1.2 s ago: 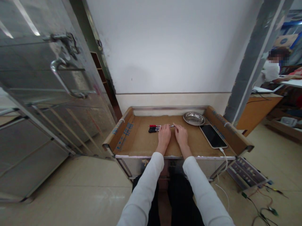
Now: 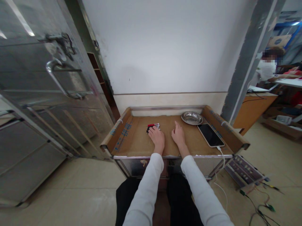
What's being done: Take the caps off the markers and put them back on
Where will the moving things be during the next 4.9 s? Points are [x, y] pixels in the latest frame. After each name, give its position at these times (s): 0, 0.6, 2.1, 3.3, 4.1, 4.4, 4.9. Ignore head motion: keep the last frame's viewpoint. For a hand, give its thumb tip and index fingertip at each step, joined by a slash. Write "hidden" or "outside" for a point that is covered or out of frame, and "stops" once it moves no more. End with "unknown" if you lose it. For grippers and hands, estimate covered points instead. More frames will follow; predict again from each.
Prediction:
black marker: hidden [153, 131] [153, 131] [157, 129] [169, 125] [170, 125] [163, 126]
left hand: [157, 131]/[156, 129] [169, 130]/[170, 129] [168, 131]/[170, 130] [164, 131]/[164, 129] [166, 128]/[168, 121] [171, 126]/[171, 121] [161, 125]/[160, 122]
right hand: [175, 130]/[175, 121] [176, 130]/[175, 127] [175, 131]/[175, 128] [174, 132]/[173, 129] [174, 128]/[172, 126] [172, 129]/[170, 128] [170, 131]/[169, 130]

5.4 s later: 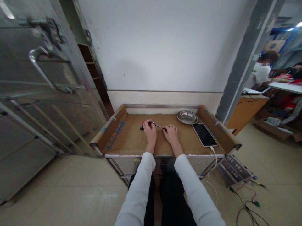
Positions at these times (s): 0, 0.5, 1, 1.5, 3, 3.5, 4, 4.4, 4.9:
black marker: [155, 125] [151, 123] [162, 127] [164, 126] [163, 124] stops
black marker: [145, 129] [145, 129] [145, 129] [145, 129] [145, 129] [148, 129] [150, 129] [151, 129] [159, 129]
left hand: [152, 124]/[152, 121] [148, 123]/[149, 121] [157, 127]/[160, 126] [162, 129]/[163, 128] [160, 129]/[160, 127] [150, 128]/[149, 127] [152, 129]/[151, 127] [153, 129]/[151, 127] [160, 131]/[161, 129]

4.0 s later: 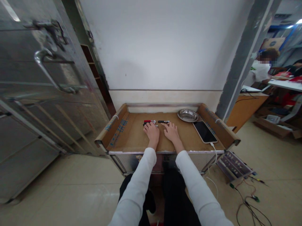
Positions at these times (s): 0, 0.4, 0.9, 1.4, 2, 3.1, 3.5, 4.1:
black marker: [152, 126] [152, 126] [160, 127] [162, 124] [159, 122] [161, 122] [161, 122] [159, 120]
left hand: [154, 126]/[153, 125] [154, 126]/[153, 125] [161, 128]/[162, 126] [164, 124]/[162, 120] [156, 121]/[155, 117] [162, 123]/[163, 118] [163, 123]/[163, 120] [157, 121]/[156, 116]

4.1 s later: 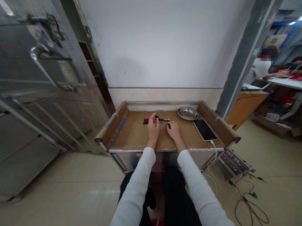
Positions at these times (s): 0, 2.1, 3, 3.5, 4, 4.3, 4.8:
black marker: [146, 123] [146, 123] [148, 122] [150, 123] [151, 120] [162, 121] [160, 122]
right hand: [168, 125]/[167, 124] [169, 127]/[166, 126] [169, 127]/[166, 125] [170, 127]/[167, 121] [169, 126]/[168, 118] [167, 126]/[166, 120] [165, 126]/[164, 125]

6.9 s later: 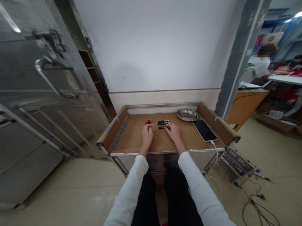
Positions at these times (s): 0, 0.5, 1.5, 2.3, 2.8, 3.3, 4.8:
black marker: [150, 122] [150, 122] [150, 122] [150, 122] [150, 122] [150, 123] [160, 122]
left hand: [149, 128]/[153, 127] [157, 130]/[156, 130] [164, 129]/[164, 129] [162, 127]/[162, 128] [158, 126]/[159, 127] [150, 128]/[148, 126] [159, 123]/[156, 117]

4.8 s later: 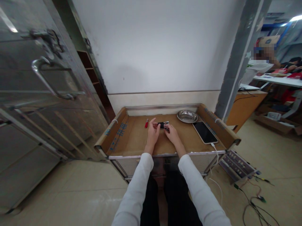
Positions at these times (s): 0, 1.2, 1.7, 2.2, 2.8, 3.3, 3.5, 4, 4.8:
black marker: [159, 124] [162, 129] stops
red marker: [147, 123] [147, 123] [147, 123] [147, 123] [147, 123] [147, 124] [149, 126] [161, 127] [157, 127]
left hand: [159, 125]/[155, 119] [159, 132]/[161, 131] [162, 131]/[163, 131] [162, 131]/[161, 131] [157, 129]/[157, 129] [150, 129]/[149, 126] [147, 128]/[147, 128] [159, 127]/[159, 124] [153, 124]/[152, 123]
right hand: [166, 130]/[163, 126] [165, 130]/[162, 128] [166, 131]/[165, 131] [168, 131]/[167, 131] [169, 131]/[166, 131] [166, 133]/[162, 131] [167, 132]/[164, 129] [166, 132]/[164, 127] [165, 131]/[164, 131]

